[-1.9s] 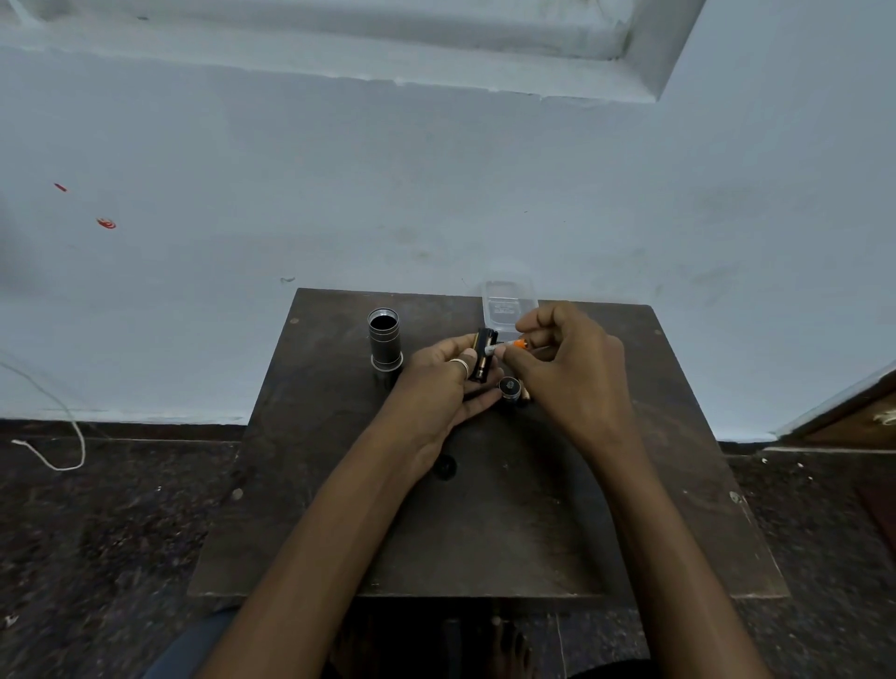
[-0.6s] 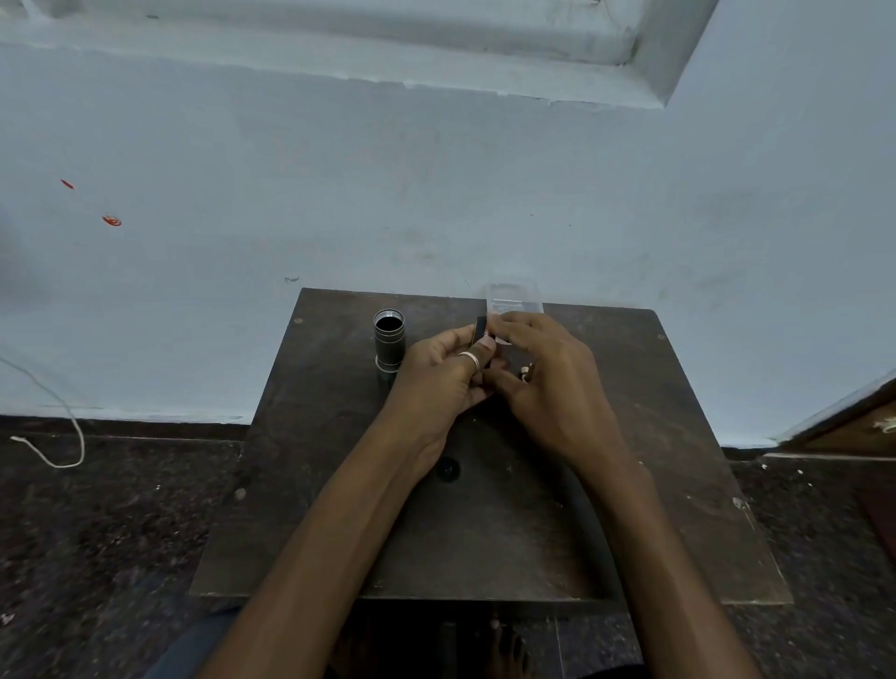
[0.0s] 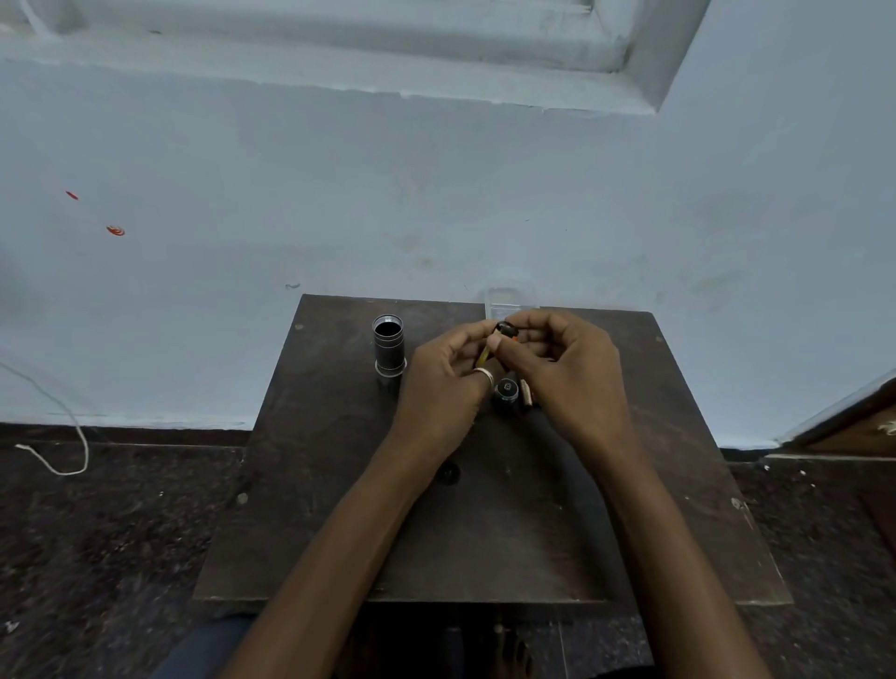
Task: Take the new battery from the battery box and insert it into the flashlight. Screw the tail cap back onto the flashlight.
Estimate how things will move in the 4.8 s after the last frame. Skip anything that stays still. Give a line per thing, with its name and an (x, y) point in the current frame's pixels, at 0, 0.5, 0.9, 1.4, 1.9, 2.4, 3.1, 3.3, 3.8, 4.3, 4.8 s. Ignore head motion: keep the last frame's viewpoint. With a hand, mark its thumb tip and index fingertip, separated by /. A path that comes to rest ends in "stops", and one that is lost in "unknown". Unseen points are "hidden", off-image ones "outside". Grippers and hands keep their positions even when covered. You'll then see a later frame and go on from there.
silver flashlight: (389, 351) (389, 348) (389, 346) (431, 332) (444, 338) (436, 334) (430, 330) (432, 329) (436, 331) (443, 338) (447, 342)
black battery holder: (496, 343) (512, 331) (506, 330) (519, 317) (493, 324) hidden hidden hidden hidden hidden hidden
flashlight tail cap: (507, 391) (507, 391) (507, 391) (507, 391) (507, 391) (507, 391) (510, 359) (517, 338) (509, 329) (487, 328) (481, 339)
left hand: (496, 365)/(509, 321) (448, 345)/(433, 317) (422, 353)/(377, 326) (435, 344)/(432, 307) (448, 351)/(449, 312) (442, 346)/(441, 304) (439, 339)/(433, 303) (439, 340)/(435, 300) (445, 344)/(441, 302) (441, 352)/(443, 311) (441, 354)/(447, 316)
right hand: (494, 341)/(504, 324) (514, 331)/(528, 313) (512, 323)/(524, 310) (537, 314)/(534, 313) (510, 318)/(517, 316) (506, 349)/(508, 345) (495, 369)/(508, 340) (503, 342)/(534, 318) (516, 318)/(511, 309) (491, 350)/(495, 316) (486, 345)/(486, 319)

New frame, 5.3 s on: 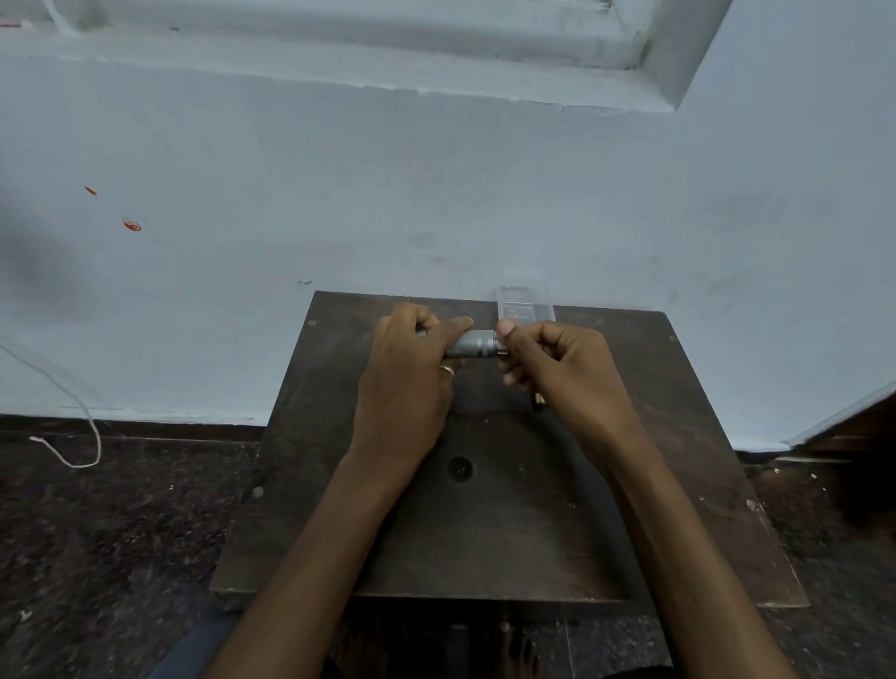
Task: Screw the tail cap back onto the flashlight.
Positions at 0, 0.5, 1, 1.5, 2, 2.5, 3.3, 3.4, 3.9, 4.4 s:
right hand: (506, 323)/(499, 350) (521, 305)/(512, 387) (504, 362)/(500, 341) (498, 357)/(498, 333) (497, 332)/(498, 350) (511, 318)/(502, 355) (513, 352)/(506, 336) (514, 331)/(506, 359) (513, 337)/(507, 350) (515, 346)/(510, 330)

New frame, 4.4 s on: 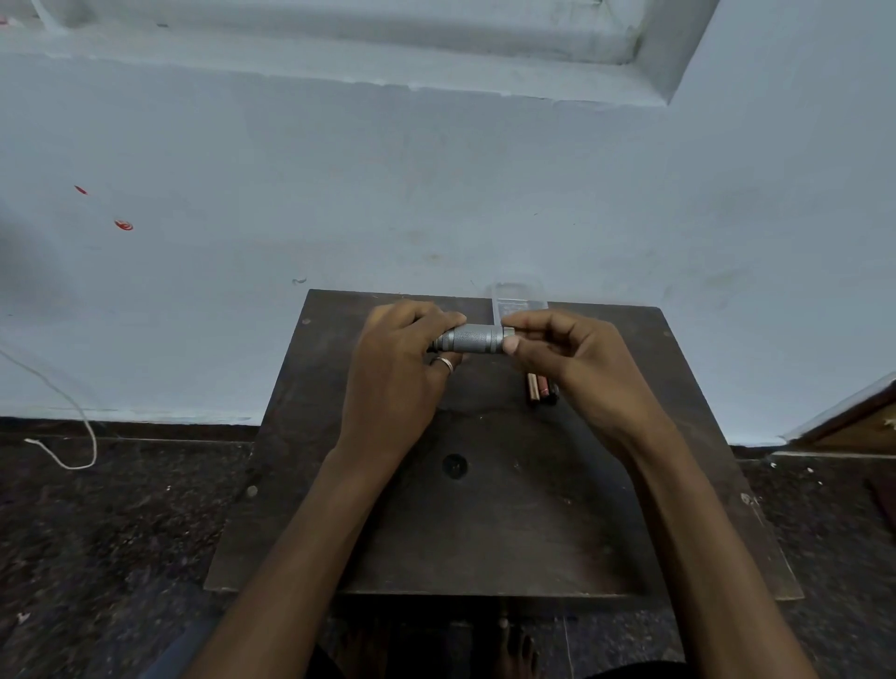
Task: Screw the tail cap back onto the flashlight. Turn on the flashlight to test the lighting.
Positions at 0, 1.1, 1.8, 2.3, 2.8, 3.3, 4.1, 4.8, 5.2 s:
silver flashlight: (463, 337) (469, 341) (468, 344) (472, 347) (480, 333) (492, 315) (526, 303) (560, 295) (558, 294)
flashlight tail cap: (508, 337) (513, 344) (510, 346) (515, 349) (538, 318) (546, 300) (581, 286) (613, 274) (614, 276)
left hand: (454, 354)/(455, 317) (453, 357)/(461, 320) (452, 358)/(458, 322) (459, 361)/(466, 327) (485, 357)/(448, 292) (470, 338)/(453, 310) (324, 255)/(398, 275) (315, 253)/(390, 272) (318, 251)/(395, 274)
right hand: (509, 342)/(504, 326) (514, 314)/(512, 374) (506, 320)/(500, 358) (509, 320)/(504, 352) (510, 314)/(522, 305) (529, 294)/(544, 301) (553, 285)/(579, 284) (583, 279)/(621, 275) (588, 274)/(614, 276)

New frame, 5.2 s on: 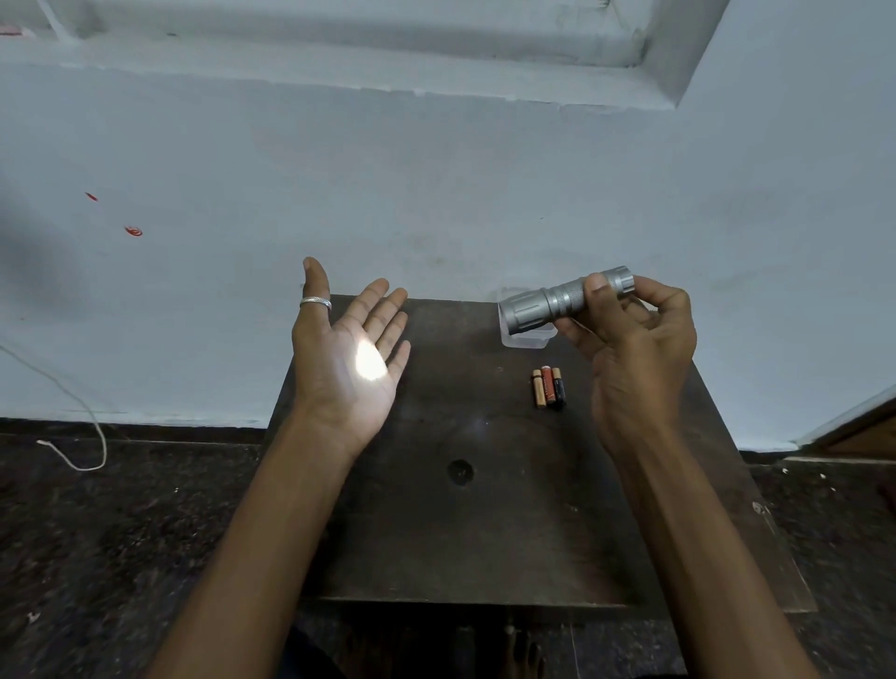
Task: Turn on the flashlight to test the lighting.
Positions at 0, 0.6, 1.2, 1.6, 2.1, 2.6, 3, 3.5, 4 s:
silver flashlight: (564, 300) (555, 302) (525, 316) (543, 301) (555, 281) (550, 304) (559, 304) stops
flashlight tail cap: (622, 281) (609, 284) (576, 300) (596, 287) (607, 295) (596, 279) (612, 280) stops
right hand: (595, 279)/(622, 282) (585, 283)/(606, 283) (551, 296)/(570, 301) (569, 287)/(584, 278) (565, 289)/(604, 287) (565, 288)/(607, 267) (589, 278)/(617, 273) (592, 277)/(617, 279) (591, 279)/(603, 280)

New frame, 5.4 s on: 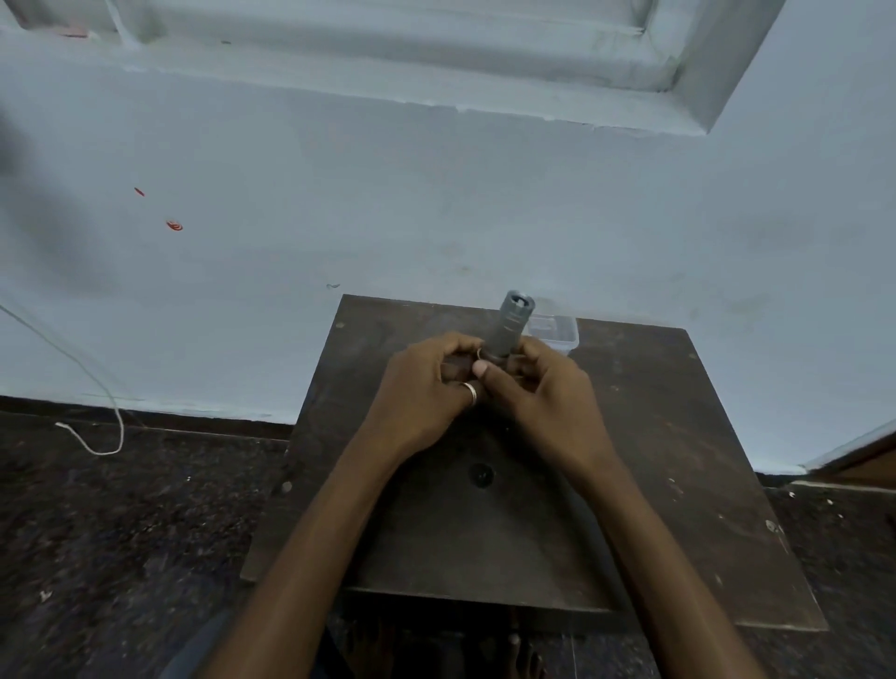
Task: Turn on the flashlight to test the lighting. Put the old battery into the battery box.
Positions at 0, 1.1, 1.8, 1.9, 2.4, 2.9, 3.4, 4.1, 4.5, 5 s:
silver flashlight: (507, 330) (392, 276) stops
flashlight tail cap: (519, 304) (391, 245) stops
copper-colored battery: (563, 399) (563, 399) (562, 392) (562, 392) (557, 325) (547, 327) (537, 329) (541, 335) (541, 335) hidden
pair of red and black batteries: (578, 397) (578, 397) (579, 392) (578, 391) (602, 350) (589, 303) (584, 306) (561, 313) (546, 325) (542, 324)
left hand: (479, 385)/(490, 346) (396, 342)/(381, 318) (558, 392)/(552, 390) (553, 392)/(544, 383) (539, 324)/(550, 315) (531, 310)/(550, 306) (526, 308)/(541, 307) (535, 290)/(529, 276) (515, 306)/(526, 308) (518, 309)/(523, 314)
right hand: (480, 365)/(482, 347) (433, 323)/(444, 317) (578, 394)/(587, 410) (577, 395)/(584, 401) (605, 354)/(603, 361) (582, 309)/(574, 308) (576, 310)/(571, 309) (563, 318)/(553, 316) (551, 324)/(540, 312) (564, 314)/(550, 306)

